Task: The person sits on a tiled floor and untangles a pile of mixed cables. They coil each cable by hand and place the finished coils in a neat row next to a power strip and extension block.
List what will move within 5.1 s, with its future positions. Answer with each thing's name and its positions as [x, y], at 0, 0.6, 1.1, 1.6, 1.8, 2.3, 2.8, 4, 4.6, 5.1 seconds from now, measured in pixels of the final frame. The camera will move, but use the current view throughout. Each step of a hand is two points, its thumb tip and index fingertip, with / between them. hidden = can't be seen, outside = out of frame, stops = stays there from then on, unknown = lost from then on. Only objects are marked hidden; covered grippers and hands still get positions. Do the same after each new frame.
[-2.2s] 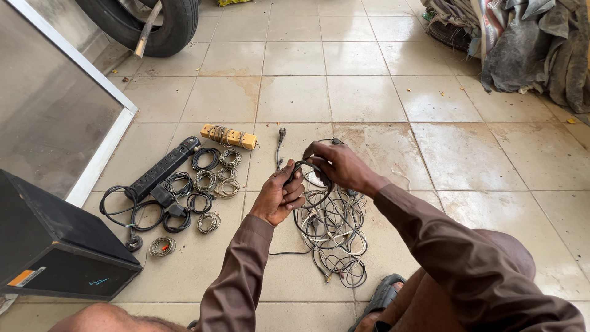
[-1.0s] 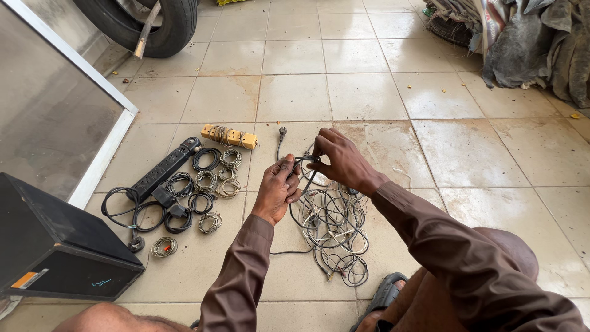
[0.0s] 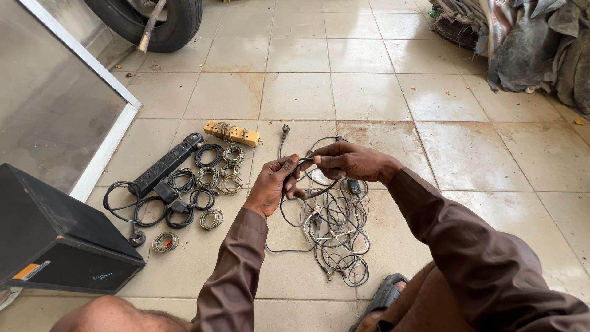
black cable: [312, 177] [323, 145] [331, 137] [327, 137] [342, 127] [326, 148] [305, 181] [305, 166] [313, 171] [348, 128]
left hand: [293, 156]/[300, 173] [295, 164]/[296, 163] [281, 166]/[284, 165] [296, 174]/[296, 175] [325, 183]/[321, 178] [323, 172]/[319, 172] [288, 157]/[283, 164] [274, 154]/[289, 180] [284, 154]/[292, 173] [318, 185]/[318, 180]
right hand: [315, 160]/[305, 172] [340, 119]/[321, 140] [353, 105]/[346, 129] [358, 102]/[340, 130] [373, 99]/[350, 119] [323, 148]/[324, 150] [302, 174]/[298, 189] [316, 138]/[314, 157] [316, 138]/[320, 157] [370, 99]/[362, 116]

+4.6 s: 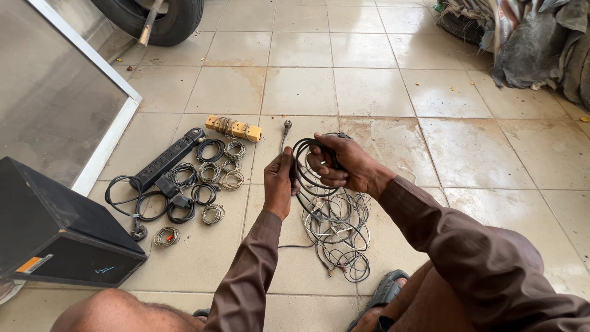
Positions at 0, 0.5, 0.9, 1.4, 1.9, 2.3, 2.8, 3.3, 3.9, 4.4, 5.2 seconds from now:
black cable: [315, 166] [351, 124] [365, 124] [314, 169] [321, 162] [321, 163] [302, 171] [306, 163] [311, 164] [303, 134] [194, 209]
left hand: [287, 149]/[294, 169] [320, 181]/[320, 175] [354, 195]/[349, 177] [305, 153]/[298, 150] [298, 149]/[307, 170] [302, 157]/[318, 178] [276, 150]/[282, 177] [279, 145]/[284, 167] [285, 160]/[294, 168] [291, 199]/[291, 200] [180, 208]/[173, 203]
right hand: [319, 133]/[323, 152] [374, 94]/[367, 111] [363, 97]/[359, 104] [304, 156]/[304, 165] [320, 129]/[321, 150] [321, 129]/[323, 147] [306, 141]/[310, 160] [299, 162]/[302, 170] [319, 138]/[315, 160] [313, 108]/[303, 124] [185, 195]/[196, 215]

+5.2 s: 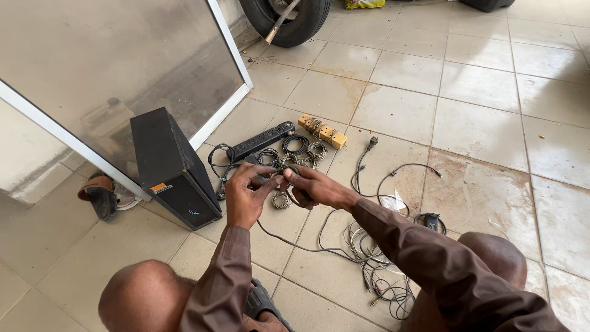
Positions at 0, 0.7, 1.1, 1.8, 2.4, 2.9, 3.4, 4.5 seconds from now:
black cable: [289, 184] [316, 190] [315, 202] [309, 206] [309, 206] [314, 197] [324, 187] [332, 180]
left hand: [280, 180]/[274, 174] [306, 184]/[321, 192] [307, 193]/[310, 196] [296, 195]/[303, 210] [288, 186]/[290, 207] [291, 189]/[305, 193] [300, 200]/[300, 215] [321, 210]/[321, 216]
right hand: [288, 170]/[287, 190] [322, 161]/[319, 182] [331, 176]/[319, 190] [321, 175]/[315, 192] [320, 175]/[301, 200] [330, 173]/[325, 186] [343, 165]/[335, 180] [345, 163]/[322, 166]

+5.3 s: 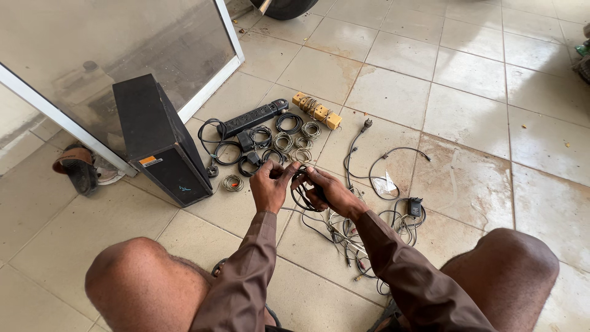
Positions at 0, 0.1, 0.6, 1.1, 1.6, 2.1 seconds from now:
black cable: [306, 189] [308, 188] [322, 177] [324, 180] [318, 179] [310, 181]
left hand: [296, 165]/[284, 177] [293, 164]/[283, 174] [318, 178]/[310, 178] [321, 179]/[323, 195] [304, 167]/[308, 180] [286, 158]/[293, 180]
right hand: [311, 165]/[297, 185] [316, 162]/[297, 185] [338, 149]/[335, 168] [341, 149]/[333, 169] [340, 152]/[331, 168] [325, 153]/[307, 174]

